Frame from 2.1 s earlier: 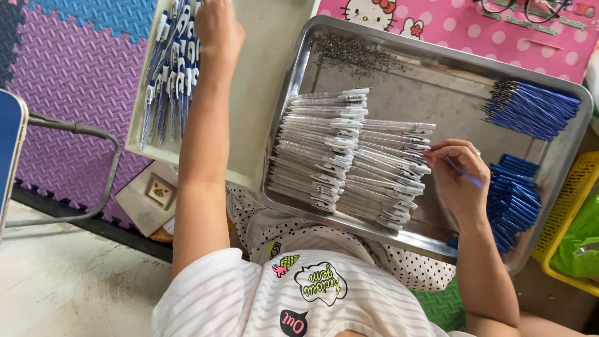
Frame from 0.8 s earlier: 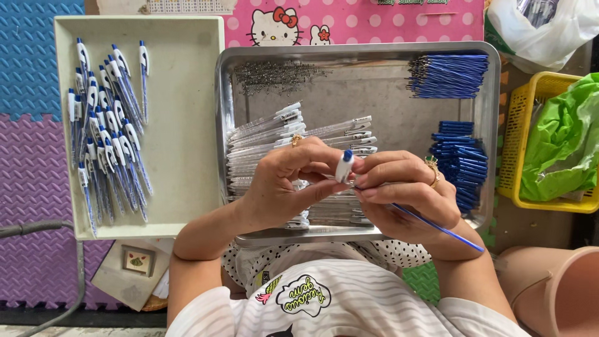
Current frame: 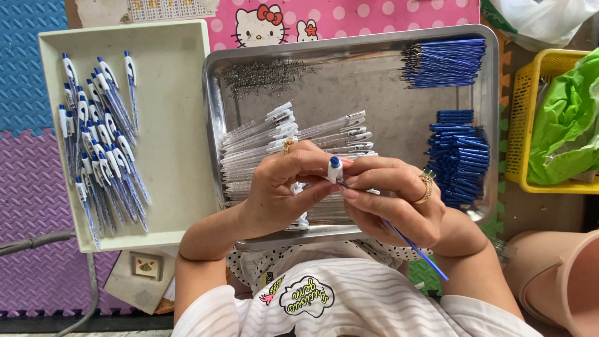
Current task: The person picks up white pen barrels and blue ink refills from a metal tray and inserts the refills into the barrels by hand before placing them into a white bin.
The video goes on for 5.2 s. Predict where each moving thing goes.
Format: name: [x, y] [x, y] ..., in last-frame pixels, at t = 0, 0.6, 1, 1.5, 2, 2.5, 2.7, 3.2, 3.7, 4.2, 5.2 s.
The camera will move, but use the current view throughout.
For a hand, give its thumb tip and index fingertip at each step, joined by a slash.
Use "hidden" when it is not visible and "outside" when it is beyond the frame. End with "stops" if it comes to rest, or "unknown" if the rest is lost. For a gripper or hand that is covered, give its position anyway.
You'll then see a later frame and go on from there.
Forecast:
blue ink refill: [395, 230] [388, 250] [443, 175] [433, 161] [432, 163] [492, 139] [509, 145] [506, 161] [507, 156] [420, 149] [392, 146]
clear pen barrel with white clip: [335, 174] [332, 168] [344, 178] [349, 185] [347, 189] [345, 195] [342, 189] [328, 180] [341, 182] [330, 137] [234, 121]
blue pen plunger: [334, 162] [330, 139] [361, 146] [377, 150] [380, 153] [419, 134] [427, 123] [471, 141] hidden hidden hidden
left hand: [337, 188]/[339, 163] [337, 186]/[337, 158] [342, 202]/[354, 169] [347, 206]/[364, 171] [341, 208]/[364, 178] [346, 212]/[370, 183] [342, 205]/[365, 176] [341, 192]/[355, 166] [347, 192]/[366, 162] [326, 163]/[337, 126] [213, 112]/[234, 103]
right hand: [345, 186]/[347, 197] [345, 185]/[339, 194] [418, 173]/[406, 125] [381, 144]/[373, 148] [385, 150]/[373, 151] [440, 116]/[432, 99] [445, 128]/[453, 112] [484, 140]/[483, 135] [483, 128]/[478, 121] [380, 133]/[373, 129] [359, 136]/[356, 131]

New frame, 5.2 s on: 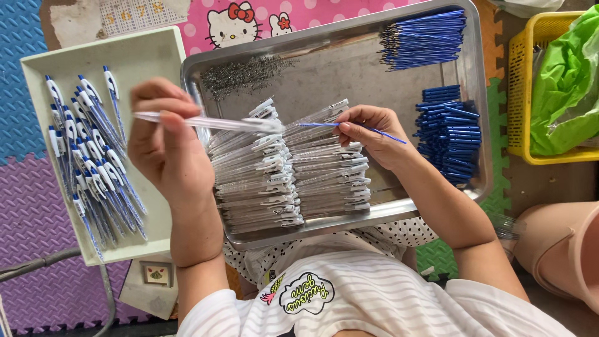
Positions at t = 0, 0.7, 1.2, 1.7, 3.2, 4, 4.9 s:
blue ink refill: [376, 131] [378, 138] [458, 51] [430, 65] [397, 118] [394, 195] [365, 210]
clear pen barrel with white clip: [208, 123] [244, 112] [246, 46] [253, 101] [303, 125] hidden hidden
clear pen barrel with white clip: [115, 105] [115, 105] [115, 105] [115, 105] [150, 90] [307, 168] [300, 160]
blue pen plunger: hidden hidden hidden hidden [129, 47] [312, 105] [294, 140]
blue ink refill: [328, 124] [329, 118] [425, 30] hidden hidden hidden hidden
left hand: [171, 116]/[197, 105] [286, 108]/[283, 110] [272, 60]/[260, 39] [231, 79]/[221, 74] [148, 97]/[139, 74] [306, 186]/[312, 143] [302, 174]/[296, 147]
right hand: [341, 125]/[339, 120] [358, 118]/[359, 115] [452, 23]/[450, 17] [415, 30]/[410, 28] [361, 124]/[364, 123] [322, 185]/[343, 183] [315, 185]/[318, 180]

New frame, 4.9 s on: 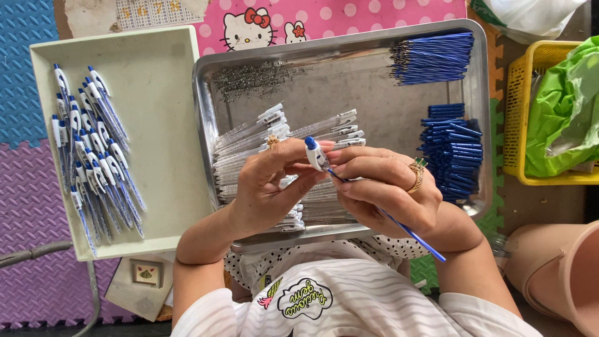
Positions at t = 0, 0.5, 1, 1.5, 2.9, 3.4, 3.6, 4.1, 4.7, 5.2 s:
blue ink refill: [387, 215] [393, 220] [372, 235] [406, 140] [521, 155] [391, 138] [384, 139] [381, 149] [380, 144] [400, 140]
clear pen barrel with white clip: [320, 163] [317, 163] [316, 156] [346, 191] [347, 182] [325, 132] [311, 123] [288, 118] [261, 126] [285, 109]
blue pen plunger: [310, 143] [306, 148] [302, 132] hidden [469, 126] hidden hidden hidden hidden hidden
blue ink refill: hidden hidden hidden hidden hidden hidden [341, 134] [335, 145] [342, 141] [348, 131]
left hand: [322, 177]/[319, 150] [321, 181]/[323, 154] [324, 175]/[321, 148] [346, 202]/[360, 178] [346, 194]/[363, 152] [316, 151]/[326, 115] [305, 122]/[307, 112] [275, 104]/[279, 102] [252, 96]/[256, 93] [307, 106]/[286, 93]
right hand: [337, 189]/[344, 183] [339, 195]/[346, 186] [329, 182]/[331, 192] [359, 162]/[366, 146] [497, 141]/[493, 121] [360, 122]/[351, 124] [352, 128]/[343, 126] [347, 151]/[343, 147] [347, 146]/[343, 142] [369, 133]/[366, 132]

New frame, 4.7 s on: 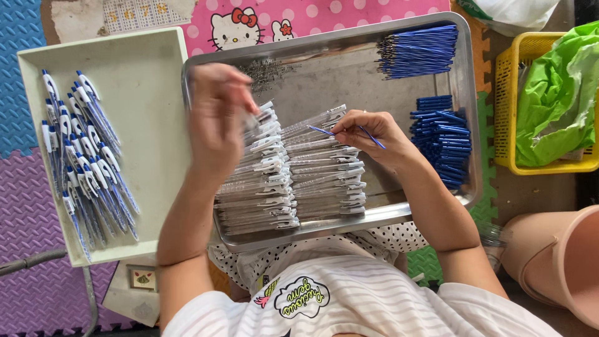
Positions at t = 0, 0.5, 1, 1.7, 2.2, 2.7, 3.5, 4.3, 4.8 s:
blue ink refill: [370, 136] [389, 131] [451, 54] [363, 131] [381, 150] [383, 131] [404, 192] [382, 215] [380, 237]
clear pen barrel with white clip: [249, 119] [275, 104] [288, 114] [309, 131] [309, 120] [309, 120] hidden hidden hidden
clear pen barrel with white clip: hidden hidden hidden hidden hidden hidden [312, 167] [309, 179] [307, 180]
blue pen plunger: hidden hidden hidden hidden hidden hidden [319, 144] [298, 156] [297, 170]
blue ink refill: [332, 134] [338, 124] [418, 43] hidden hidden hidden hidden hidden hidden
left hand: [237, 88]/[241, 85] [296, 100]/[275, 87] [243, 43]/[253, 36] [259, 135]/[227, 97] [76, 137]/[59, 123] unknown
right hand: [337, 139]/[333, 134] [359, 125]/[355, 124] [437, 36]/[434, 33] [334, 134]/[331, 126] [358, 135]/[344, 127] [358, 125]/[362, 125] [341, 186]/[357, 182] [321, 196]/[336, 194] [319, 198]/[329, 199]

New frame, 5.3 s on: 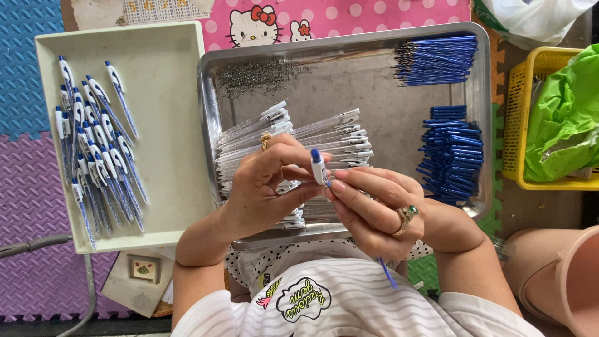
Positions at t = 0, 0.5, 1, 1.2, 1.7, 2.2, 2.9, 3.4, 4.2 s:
blue ink refill: [376, 253] [398, 141] [444, 118] [493, 125] [504, 163] [412, 151] [390, 136] [388, 132] [413, 114]
clear pen barrel with white clip: [321, 174] [342, 188] [344, 200] [341, 195] [337, 174] [340, 174] [314, 121] [283, 117] [257, 63]
blue pen plunger: [315, 155] [364, 156] [399, 128] [425, 106] [465, 141] hidden hidden hidden hidden
blue ink refill: hidden hidden hidden hidden hidden hidden [337, 126] [339, 126] [374, 92]
left hand: [322, 192]/[318, 161] [340, 196]/[353, 169] [346, 202]/[363, 175] [345, 200]/[363, 170] [335, 183]/[349, 146] [345, 177]/[349, 151] [295, 126]/[291, 107] [261, 115]/[255, 94] [298, 76]/[295, 65]
right hand: [334, 198]/[336, 202] [358, 170]/[363, 147] [437, 104]/[414, 104] [472, 117]/[468, 106] [481, 148]/[480, 143] [381, 154]/[375, 134] [366, 130]/[357, 124] [355, 130]/[354, 126] [387, 104]/[384, 101]

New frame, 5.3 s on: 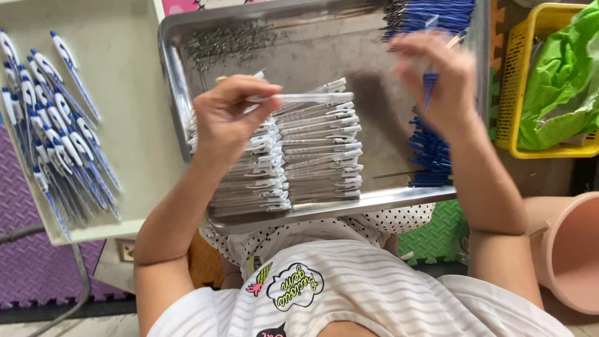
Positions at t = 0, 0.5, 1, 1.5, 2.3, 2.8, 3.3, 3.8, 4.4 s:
blue ink refill: [429, 80] [349, 96] [356, 116] [417, 115] [379, 199] [359, 216] [357, 224] [387, 123] [403, 139]
clear pen barrel with white clip: [76, 75] [76, 75] [65, 55] [188, 108] [290, 165] [291, 159] [289, 157] [312, 166] [309, 170]
blue pen plunger: hidden hidden hidden [175, 49] [280, 127] [280, 138] [291, 105] [340, 133] [345, 134]
left hand: [276, 105]/[273, 95] [120, 93]/[95, 76] [75, 61]/[48, 44] [203, 104]/[179, 58] [297, 175]/[288, 125] [297, 168]/[285, 133] [298, 163]/[286, 109] [316, 171]/[330, 145] [314, 176]/[331, 145]
right hand: [396, 59]/[396, 44] [326, 99]/[323, 94] [335, 104]/[323, 92] [370, 126]/[377, 120] [318, 180]/[343, 185] [318, 179]/[331, 189] [317, 177]/[323, 185] [329, 145]/[341, 132] [361, 139]/[361, 127]

